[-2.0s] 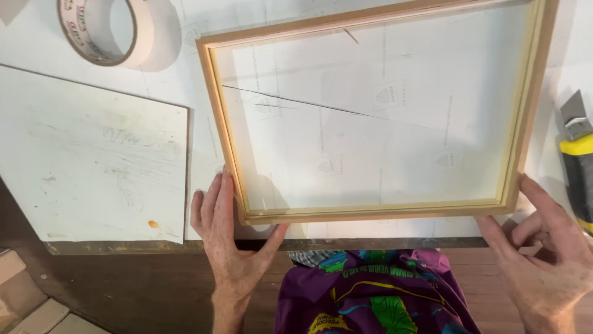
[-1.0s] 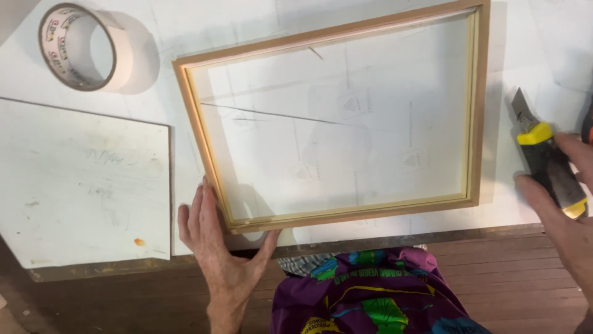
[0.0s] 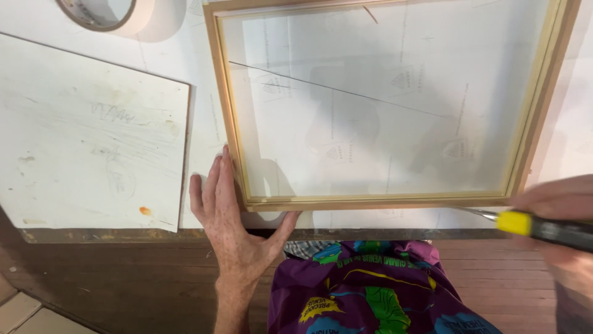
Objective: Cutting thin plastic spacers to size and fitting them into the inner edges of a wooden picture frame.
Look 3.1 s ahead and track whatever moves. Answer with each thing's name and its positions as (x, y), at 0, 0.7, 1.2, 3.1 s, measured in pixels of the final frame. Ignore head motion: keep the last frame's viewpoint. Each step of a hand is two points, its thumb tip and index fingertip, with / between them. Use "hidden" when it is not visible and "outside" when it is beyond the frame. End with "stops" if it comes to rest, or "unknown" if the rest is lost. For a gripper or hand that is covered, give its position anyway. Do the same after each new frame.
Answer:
yellow and black utility knife: (542, 228) (503, 220) (500, 244) hidden
left hand: (300, 205)/(226, 161) (301, 203)/(226, 159) (299, 202)/(225, 160) (302, 199)/(234, 152)
right hand: (533, 242)/(524, 207) (458, 231)/(463, 196) (450, 255)/(457, 209) unknown

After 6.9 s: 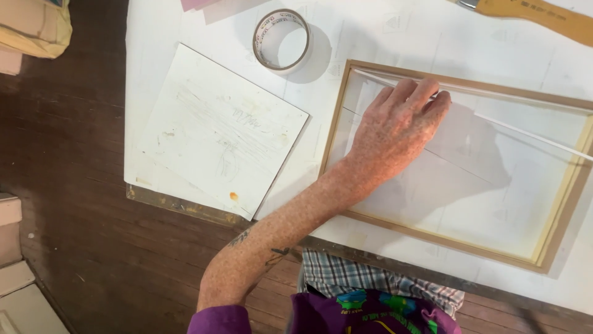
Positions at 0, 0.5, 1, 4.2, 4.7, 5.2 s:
thin white plastic spacer strip: (496, 122) (534, 116) hidden outside outside outside
left hand: (429, 96)/(437, 105) (436, 87)/(445, 95) outside outside unknown

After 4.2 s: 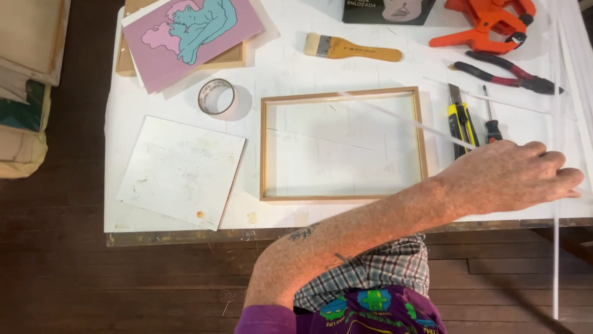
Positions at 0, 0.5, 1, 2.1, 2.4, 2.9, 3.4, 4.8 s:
thin white plastic spacer strip: (435, 133) (457, 102) (497, 46) (375, 118) (341, 111) stops

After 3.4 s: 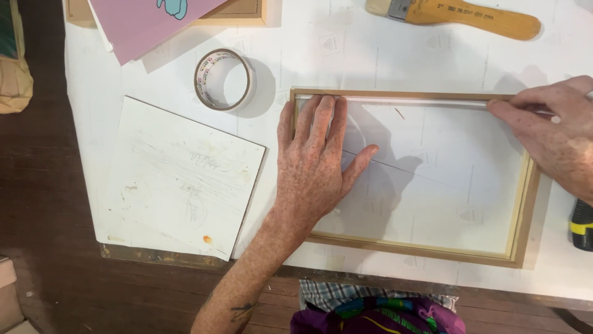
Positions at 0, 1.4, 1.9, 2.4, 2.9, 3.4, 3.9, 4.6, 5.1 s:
thin white plastic spacer strip: (426, 101) (429, 108) (429, 108) (428, 109) (449, 107) (534, 142) (479, 240) hidden hidden
left hand: (376, 142)/(341, 101) (382, 142)/(355, 99) (376, 138)/(358, 98) (377, 139)/(358, 97) (381, 138)/(370, 99) (386, 153)/(382, 128) (355, 241)/(362, 230) (462, 294)/(476, 276) outside
right hand: (509, 120)/(494, 99) (527, 106)/(492, 105) (519, 113)/(498, 105) (515, 130)/(509, 113) (566, 113)/(550, 99) outside outside outside outside

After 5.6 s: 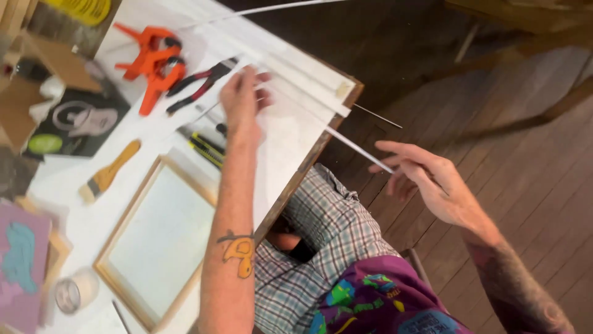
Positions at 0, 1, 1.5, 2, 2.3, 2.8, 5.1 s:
thin white plastic spacer strip: (378, 116) (378, 116) (321, 101) (337, 93) (507, 108) (532, 182) (192, 195)
long white plastic spacer strip: (310, 119) (272, 113) stops
right hand: (405, 164)/(377, 145) (383, 135)/(381, 130) (388, 132)/(391, 130) (402, 120)/(402, 121) outside (580, 129)/(572, 144) (259, 108)/(245, 106)

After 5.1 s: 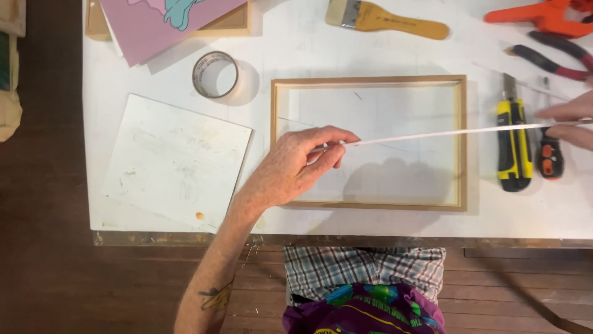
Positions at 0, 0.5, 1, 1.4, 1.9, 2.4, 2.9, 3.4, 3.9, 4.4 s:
thin white plastic spacer strip: (445, 134) (410, 131) (430, 134) (405, 143) (430, 116) outside outside hidden hidden hidden
long white plastic spacer strip with tape mark: outside outside outside outside outside outside outside outside outside (588, 41)
left hand: (340, 149)/(357, 145) (327, 148)/(326, 142) (306, 146)/(303, 142) (221, 149)/(216, 139) (224, 103)/(213, 84) (574, 84)/outside (575, 102)/outside (586, 77)/outside outside outside

